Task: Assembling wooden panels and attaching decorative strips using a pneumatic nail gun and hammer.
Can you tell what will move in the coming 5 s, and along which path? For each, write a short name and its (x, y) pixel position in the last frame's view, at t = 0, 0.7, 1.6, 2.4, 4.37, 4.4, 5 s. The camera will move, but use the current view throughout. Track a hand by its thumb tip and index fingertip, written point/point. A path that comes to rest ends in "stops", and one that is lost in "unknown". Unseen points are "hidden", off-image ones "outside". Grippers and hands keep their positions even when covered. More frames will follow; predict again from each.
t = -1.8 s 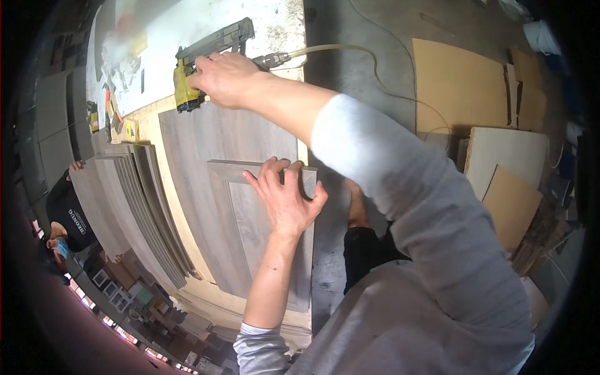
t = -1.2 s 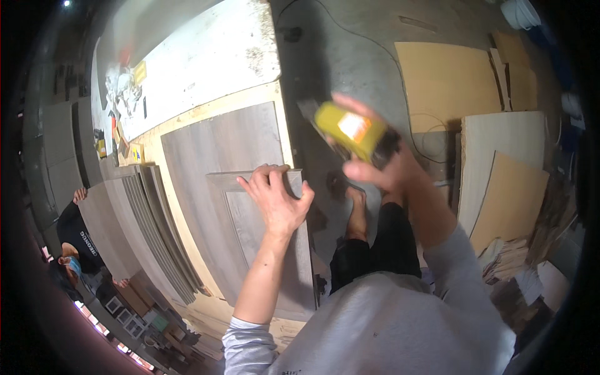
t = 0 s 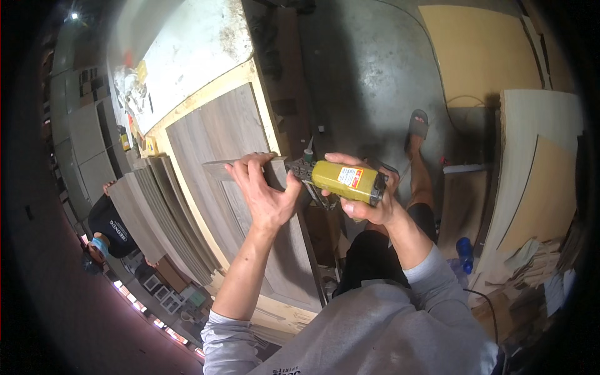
yellow pneumatic nail gun: (339, 183) (387, 173) (363, 192) (357, 199) (210, 90) (206, 96) (196, 98)
gray framed wooden door panel: (270, 234) (267, 262) (272, 262) (271, 264) (287, 264) (291, 264) (326, 254)
left hand: (288, 175)/(270, 157) (353, 249)/(340, 229) (287, 208)/(267, 203) (288, 199)/(268, 201) (342, 276)/(325, 285) (348, 279)/(333, 287) (384, 292)/(369, 284)
right hand: (348, 209)/(331, 157) (398, 188)/(374, 138) (375, 208)/(347, 171) (369, 215)/(340, 172) (216, 129)/(183, 139) (216, 143)/(185, 150) (375, 237)/(379, 227)

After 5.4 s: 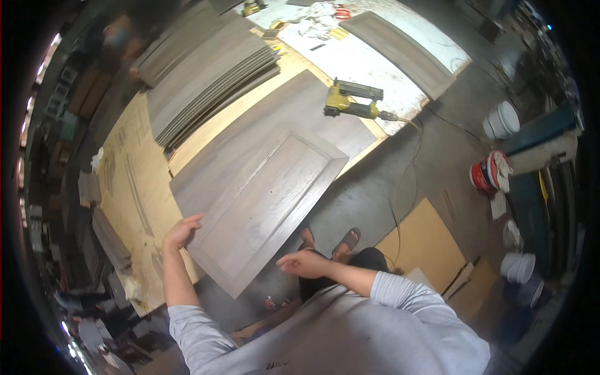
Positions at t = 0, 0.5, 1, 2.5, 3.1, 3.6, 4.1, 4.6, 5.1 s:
yellow pneumatic nail gun: (351, 100) (351, 100) (351, 100) (351, 100) (347, 98) (402, 156) (350, 204) (348, 201) (352, 211)
gray framed wooden door panel: (264, 210) (277, 190) (281, 181) (297, 173) (297, 174) (293, 178) (302, 181) stops
left hand: (200, 227)/(203, 216) (266, 154)/(262, 141) (271, 155)/(265, 140) (329, 167)/(333, 162) (329, 184)/(336, 164) (331, 181)/(337, 161) (329, 176)/(337, 159) stops
right hand: (284, 266)/(280, 264) (343, 184)/(351, 182) (331, 183)/(343, 178) (328, 185)/(342, 175) (346, 111)/(341, 93) (387, 165)/(411, 141) (344, 213)/(354, 192) (344, 211)/(353, 190) (348, 222)/(358, 199)

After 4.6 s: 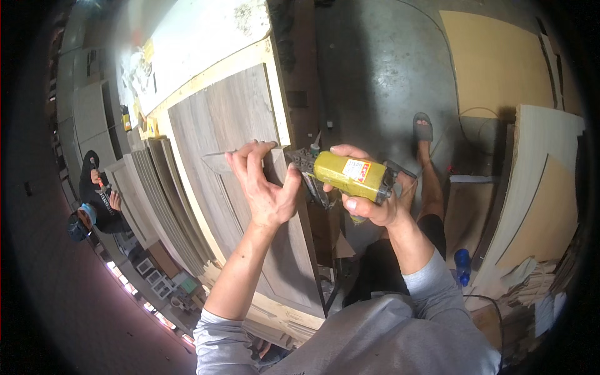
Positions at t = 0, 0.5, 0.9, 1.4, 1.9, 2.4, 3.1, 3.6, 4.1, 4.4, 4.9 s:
yellow pneumatic nail gun: (343, 178) (364, 183) (392, 189) (384, 183) (340, 212) (339, 209) (233, 134) (182, 106) stops
gray framed wooden door panel: (267, 232) (268, 231) (275, 246) (283, 260) (288, 269) (286, 270) (283, 266) (296, 244) (287, 217) (289, 212) (225, 253)
left hand: (287, 171)/(270, 146) (292, 169)/(272, 146) (346, 252)/(334, 231) (281, 204)/(255, 204) (313, 225)/(284, 216) (312, 226)/(283, 215) (313, 227)/(282, 224) (346, 260)/(351, 250) (283, 269)/(278, 271) (279, 265)/(284, 263) (252, 323)/(261, 303)
right hand: (348, 203)/(335, 150) (371, 209)/(358, 151) (403, 207)/(390, 152) (401, 201)/(378, 159) (364, 233)/(336, 198) (362, 230)/(331, 195) (290, 140)/(208, 121) (218, 148)/(192, 140) (265, 102)/(262, 81) (250, 109)/(254, 87) (150, 138)/(177, 132)

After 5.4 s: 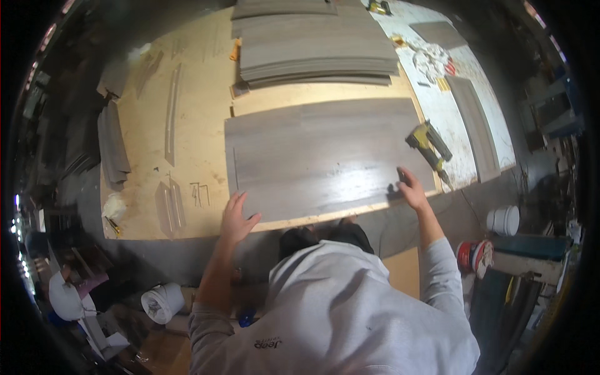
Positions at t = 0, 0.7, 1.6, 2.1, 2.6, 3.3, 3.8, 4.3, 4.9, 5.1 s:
yellow pneumatic nail gun: (428, 145) (428, 145) (426, 141) (429, 187) (426, 187) (423, 190) (441, 167) (420, 136) (411, 148) (406, 143)
gray framed wooden door panel: (317, 173) (321, 182) (324, 171) (324, 173) (324, 173) (324, 173) (324, 173) (324, 173) (329, 173) (330, 169)
left hand: (255, 214)/(245, 192) (250, 221)/(242, 201) (382, 198)/(385, 182) (384, 197)/(387, 182) (385, 197)/(388, 182) (385, 197)/(387, 182) (370, 200)/(372, 184) (358, 204)/(359, 188) (352, 137)/(350, 134) (354, 137)/(351, 136)
right hand: (400, 184)/(400, 168) (401, 194)/(400, 181) (424, 152)/(425, 125) (422, 193)/(416, 175) (421, 195)/(413, 176) (419, 201)/(410, 182) (435, 172)/(427, 152) (411, 132)/(405, 119) (407, 141)/(404, 143) (402, 138)/(398, 144)

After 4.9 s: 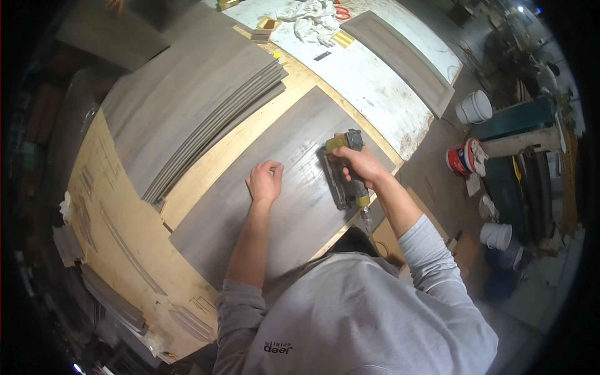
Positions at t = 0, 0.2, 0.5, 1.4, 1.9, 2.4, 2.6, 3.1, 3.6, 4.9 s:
yellow pneumatic nail gun: (344, 163) (338, 161) (333, 154) (332, 154) (325, 152) (340, 171) (369, 198) (339, 152) (337, 150) (257, 300)
gray framed wooden door panel: (283, 216) (281, 214) (283, 211) (275, 211) (274, 214) (280, 214) (280, 214) (278, 217) (282, 220) (247, 262)
left hand: (280, 171)/(277, 169) (282, 170)/(279, 172) (283, 170)/(279, 173) (285, 170)/(281, 172) (285, 170)/(281, 172) (283, 173)/(279, 170) (265, 192)/(259, 184) (217, 261)/(196, 262) (219, 285)/(223, 288) (251, 297)/(241, 289)
right hand: (337, 152)/(335, 149) (330, 151)/(329, 155) (324, 142)/(324, 149) (321, 144)/(323, 135) (315, 152)/(316, 134) (332, 173)/(335, 148) (360, 199)/(360, 174) (329, 149)/(325, 137) (325, 146)/(330, 151) (264, 311)/(247, 293)

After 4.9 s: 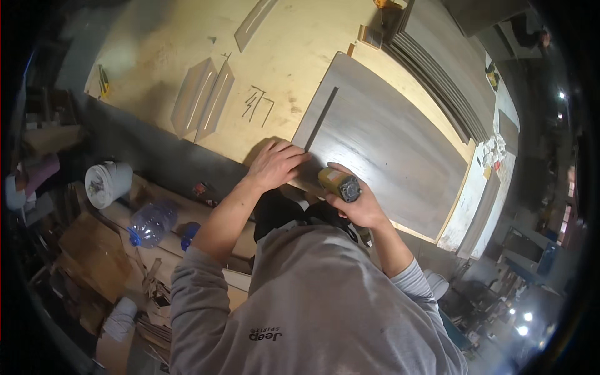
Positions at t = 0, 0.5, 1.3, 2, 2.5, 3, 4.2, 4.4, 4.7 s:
yellow pneumatic nail gun: (337, 186) (332, 187) (329, 175) (372, 116) (363, 113) (361, 110) (389, 172) (384, 217) (386, 237)
left hand: (296, 170)/(306, 155) (294, 171)/(309, 157) (303, 171)/(299, 170) (326, 137)/(319, 126) (326, 138)/(320, 127) (325, 138)/(319, 127) (313, 177)/(319, 153) (318, 183)/(330, 163) (354, 203)/(373, 186)
right hand: (331, 200)/(332, 168) (327, 197)/(327, 163) (326, 186)/(321, 152) (366, 107)/(367, 89) (354, 108)/(354, 91) (353, 106)/(353, 89) (379, 180)/(387, 150) (375, 224)/(384, 199) (377, 240)/(389, 219)

